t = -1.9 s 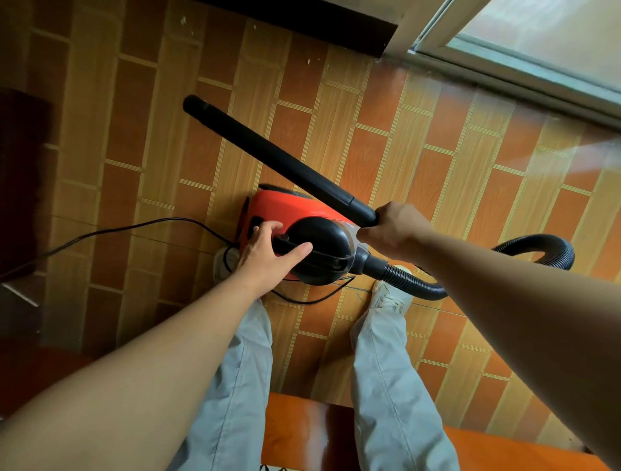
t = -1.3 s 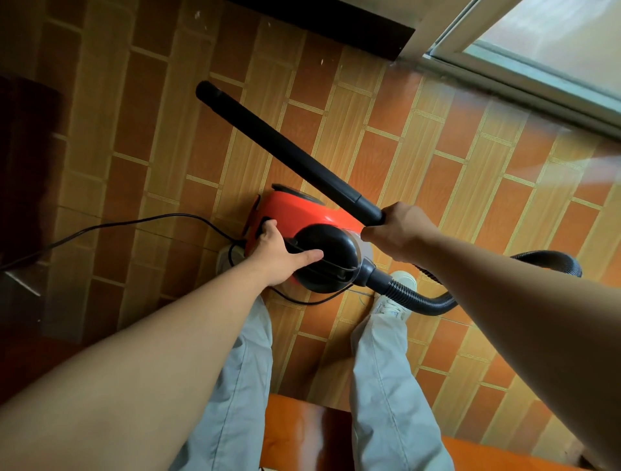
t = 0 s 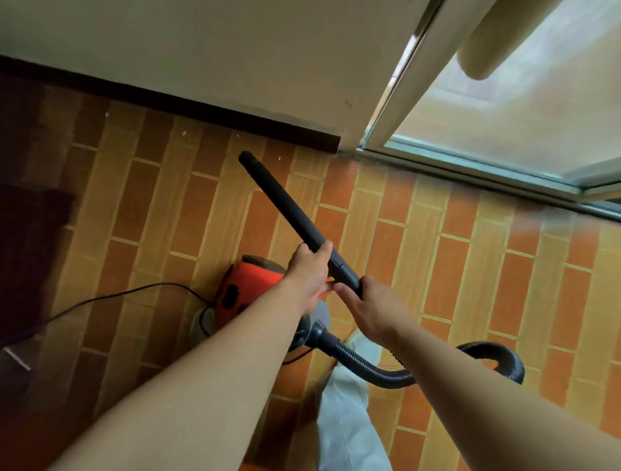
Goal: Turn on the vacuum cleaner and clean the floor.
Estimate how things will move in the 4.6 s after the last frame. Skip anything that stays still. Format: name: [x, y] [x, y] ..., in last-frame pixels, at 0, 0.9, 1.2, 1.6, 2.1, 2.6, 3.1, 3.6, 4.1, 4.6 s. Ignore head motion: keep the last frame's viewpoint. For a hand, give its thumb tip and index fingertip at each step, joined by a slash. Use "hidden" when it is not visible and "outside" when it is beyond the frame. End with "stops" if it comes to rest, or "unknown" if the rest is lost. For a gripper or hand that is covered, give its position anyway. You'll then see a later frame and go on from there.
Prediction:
black vacuum wand with hose: [303, 225] [358, 217] [362, 215] [354, 213] [357, 212] [359, 211] [336, 210] [322, 208] [331, 209] [335, 199]
left hand: [329, 243]/[327, 249] [369, 243]/[367, 241] [373, 240]/[371, 238] [368, 238]/[364, 234] [370, 237]/[350, 215] [373, 240]/[354, 215] [353, 237]/[331, 214] [341, 229]/[317, 210] [348, 232]/[324, 211] [352, 224]/[329, 202]
right hand: [337, 282]/[354, 295] [369, 255]/[375, 275] [373, 253]/[378, 274] [366, 249]/[375, 262] [370, 246]/[379, 260] [373, 247]/[381, 262] [352, 244]/[363, 259] [338, 241]/[350, 256] [345, 244]/[355, 260] [346, 234]/[356, 250]

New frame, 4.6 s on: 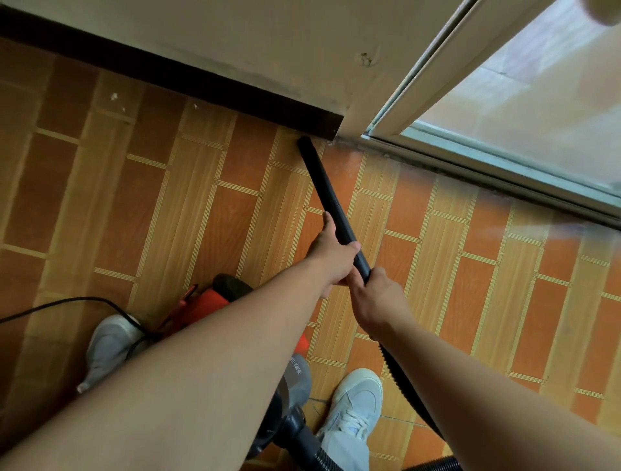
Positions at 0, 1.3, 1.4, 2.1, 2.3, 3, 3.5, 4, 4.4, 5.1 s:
black vacuum wand with hose: [335, 209] [212, 168] [212, 168] [212, 166] [210, 161] [136, 164] [117, 151] [99, 132] [86, 141] [80, 136]
left hand: [357, 245]/[325, 211] [240, 207]/[211, 177] [238, 207]/[211, 178] [238, 203]/[209, 173] [236, 199]/[207, 169] [166, 194]/[135, 171] [145, 180]/[116, 156] [128, 159]/[103, 136] [113, 167]/[90, 147] [118, 163]/[102, 148]
right hand: [350, 264]/[362, 285] [234, 216]/[256, 242] [236, 214]/[256, 238] [238, 212]/[257, 236] [236, 210]/[254, 231] [158, 207]/[186, 227] [139, 193]/[164, 215] [129, 173]/[159, 195] [111, 181]/[143, 205] [116, 173]/[147, 200]

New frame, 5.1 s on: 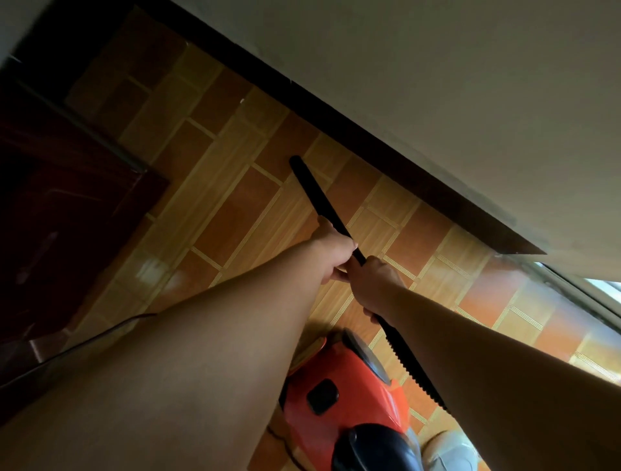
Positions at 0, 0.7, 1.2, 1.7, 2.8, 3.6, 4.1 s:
black vacuum wand with hose: [327, 211] [289, 166] [270, 144] [265, 140] [273, 144] [228, 114] [195, 90]
left hand: [353, 245]/[330, 219] [315, 194]/[285, 170] unknown
right hand: [349, 254]/[359, 279] [312, 211]/[322, 231] [297, 190]/[304, 209] [293, 183]/[300, 197] [296, 201]/[313, 212] [259, 170]/[277, 184] [224, 143]/[247, 160]

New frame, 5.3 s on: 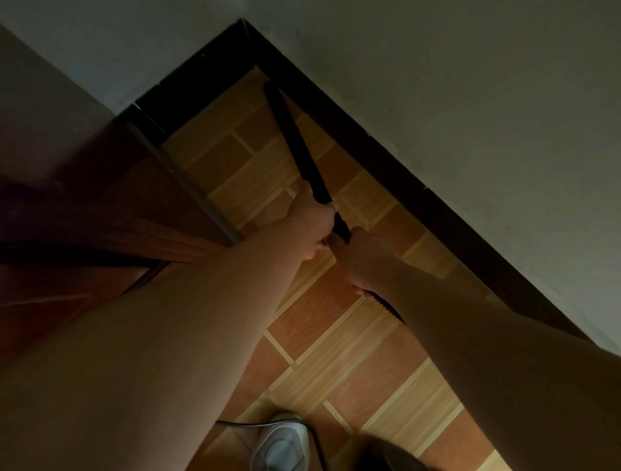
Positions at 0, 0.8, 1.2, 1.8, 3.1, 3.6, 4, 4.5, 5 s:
black vacuum wand with hose: [307, 165] [292, 153] [288, 158] [256, 190] [293, 159] [290, 155] [258, 198] [285, 192] [352, 199]
left hand: [335, 206]/[314, 180] [322, 192]/[308, 172] [319, 200]/[297, 176] [294, 225]/[271, 204] [324, 202]/[298, 176] [321, 195]/[296, 170] [304, 230]/[274, 210] [324, 230]/[300, 206] [381, 242]/[364, 217]
right hand: [330, 230]/[348, 249] [318, 216]/[332, 233] [314, 222]/[332, 242] [303, 245]/[319, 263] [321, 223]/[332, 241] [317, 218]/[328, 236] [314, 248]/[328, 269] [334, 252]/[339, 274] [391, 264]/[392, 285]

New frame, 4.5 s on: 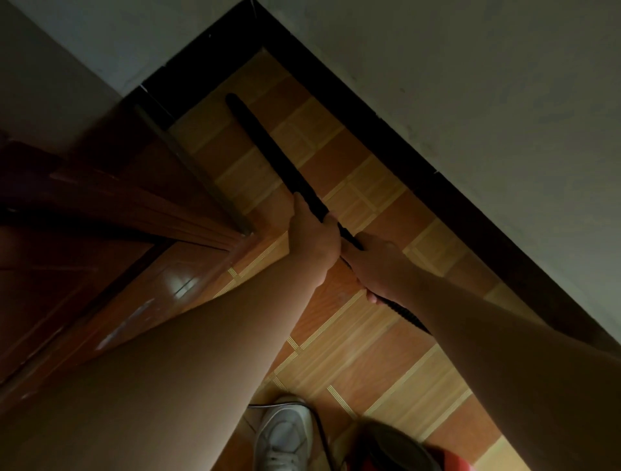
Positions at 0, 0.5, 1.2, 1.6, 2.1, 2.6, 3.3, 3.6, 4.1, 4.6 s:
black vacuum wand with hose: [291, 175] [359, 182] [444, 275] [455, 300] [425, 245] [401, 225] [502, 335] [537, 380] [615, 469] outside
left hand: [330, 214]/[306, 190] [388, 227]/[371, 202] [458, 304]/[432, 267] [488, 349]/[466, 308] [450, 282]/[424, 255] [423, 264]/[404, 237] [529, 387]/[496, 341] [565, 436]/[528, 382] outside/[597, 466] outside
right hand: [339, 235]/[345, 258] [398, 249]/[398, 271] [499, 368]/[497, 379] [501, 378]/[518, 381] [466, 331]/[458, 317] [427, 298]/[426, 299] [534, 412]/[542, 431] [566, 464]/outside outside outside

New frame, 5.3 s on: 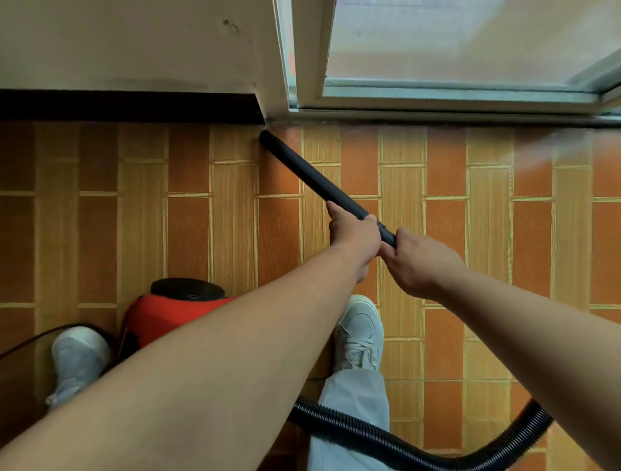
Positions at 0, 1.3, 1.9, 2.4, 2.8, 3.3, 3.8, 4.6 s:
black vacuum wand with hose: [327, 189] [153, 172] [93, 126] [81, 172] outside [376, 179] [462, 187] [388, 184]
left hand: [372, 219]/[338, 198] [216, 191]/[189, 182] [259, 147]/[232, 154] [185, 167]/[197, 179] [168, 226]/[196, 233] [577, 218]/[502, 220] [535, 207]/[499, 216] [419, 204]/[394, 196]
right hand: [377, 237]/[399, 252] [223, 205]/[254, 208] [308, 190]/[321, 175] [334, 218]/[350, 194] [375, 263]/[398, 232] [584, 290]/[604, 267] [615, 267]/[610, 259] [433, 219]/[453, 242]

